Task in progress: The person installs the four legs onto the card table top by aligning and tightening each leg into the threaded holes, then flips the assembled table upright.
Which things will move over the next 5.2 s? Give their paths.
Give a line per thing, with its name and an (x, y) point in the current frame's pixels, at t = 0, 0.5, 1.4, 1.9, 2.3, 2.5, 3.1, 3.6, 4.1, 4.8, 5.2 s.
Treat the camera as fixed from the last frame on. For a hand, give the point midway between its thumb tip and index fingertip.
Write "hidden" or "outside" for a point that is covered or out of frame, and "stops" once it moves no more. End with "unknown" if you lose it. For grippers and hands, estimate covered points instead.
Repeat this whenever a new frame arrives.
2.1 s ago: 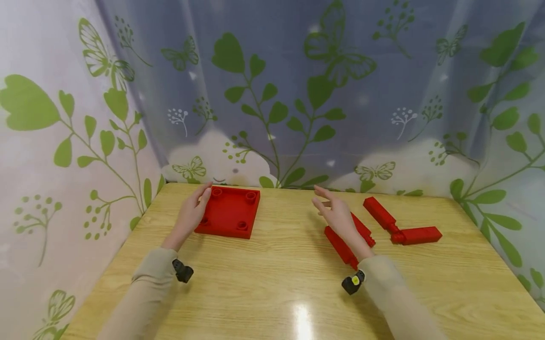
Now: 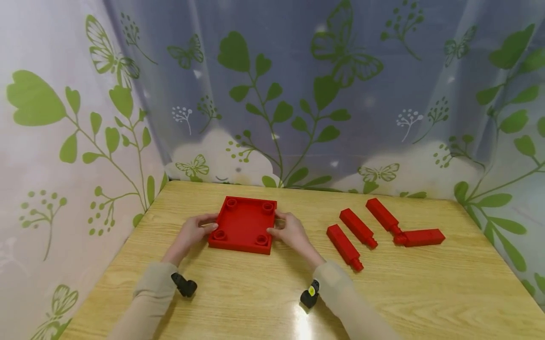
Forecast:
red square table top: (244, 225) (253, 227) (264, 231) (278, 235) (291, 237) (296, 239) (308, 245) (310, 250) stops
left hand: (221, 217) (230, 220) (240, 224) (253, 227) (265, 230) (269, 232) (279, 238) (281, 243) (282, 240) (286, 241) unknown
right hand: (272, 218) (281, 220) (292, 224) (305, 227) (318, 230) (322, 231) (333, 237) (336, 243) (337, 245) (353, 225) (357, 233)

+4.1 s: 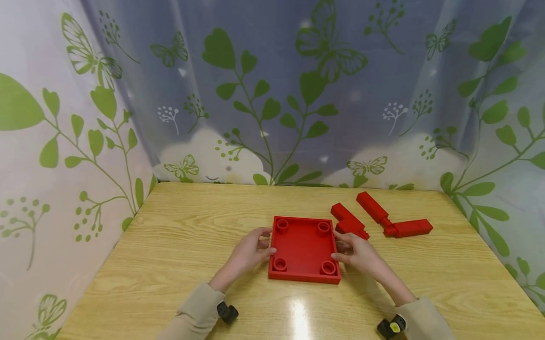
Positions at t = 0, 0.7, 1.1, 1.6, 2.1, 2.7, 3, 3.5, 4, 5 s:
red table leg: (341, 240) (341, 240) (341, 240) (349, 238) (346, 239) (345, 219) (342, 209) (325, 201) (297, 196) (273, 207)
right hand: (329, 240) (344, 219) (348, 227) (350, 234) (346, 237) (350, 220) (348, 210) (333, 201) (306, 197) (282, 206)

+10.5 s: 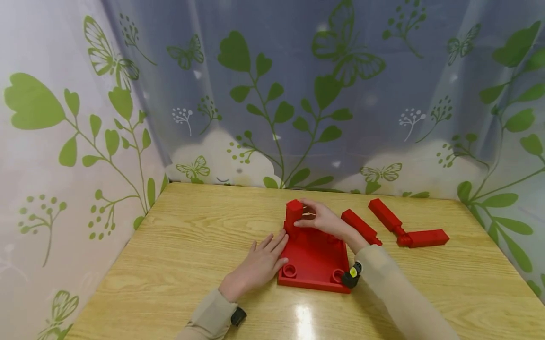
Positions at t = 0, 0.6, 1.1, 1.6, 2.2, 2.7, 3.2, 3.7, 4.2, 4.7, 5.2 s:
red table leg: (360, 227) (360, 227) (360, 227) (360, 227) (360, 227) (360, 227) (359, 227) (359, 226) (361, 217) (354, 213) (342, 215)
right hand: (292, 210) (289, 213) (290, 211) (294, 210) (323, 209) (348, 212) (350, 216) (351, 217) (356, 207) (351, 205) (343, 208)

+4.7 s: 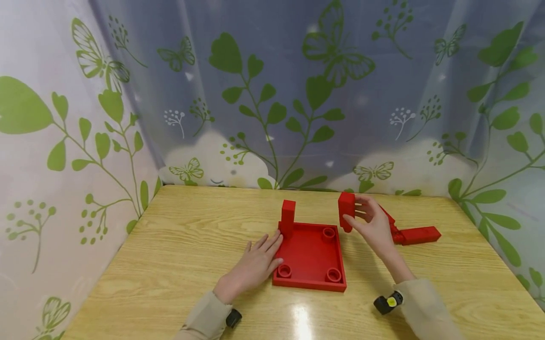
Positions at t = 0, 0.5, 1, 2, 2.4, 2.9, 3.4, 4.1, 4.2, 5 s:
red table leg: (347, 212) (335, 214) (333, 217) stops
right hand: (344, 204) (336, 207) (332, 211) (327, 213) (324, 213) (329, 215) (335, 215) (325, 216) (325, 217) (329, 214)

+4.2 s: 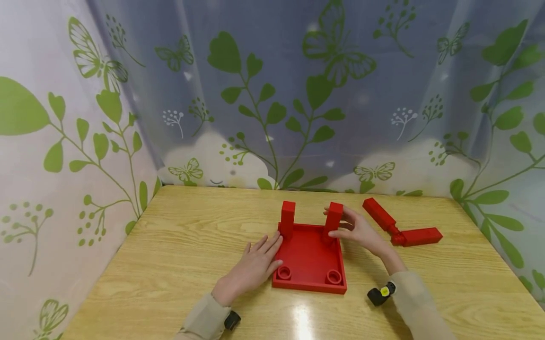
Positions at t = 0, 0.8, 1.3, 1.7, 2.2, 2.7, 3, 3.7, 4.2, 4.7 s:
right hand: (325, 217) (329, 215) (325, 217) (329, 217) (329, 219) (328, 220) (335, 215) (330, 217) (330, 213) (337, 215)

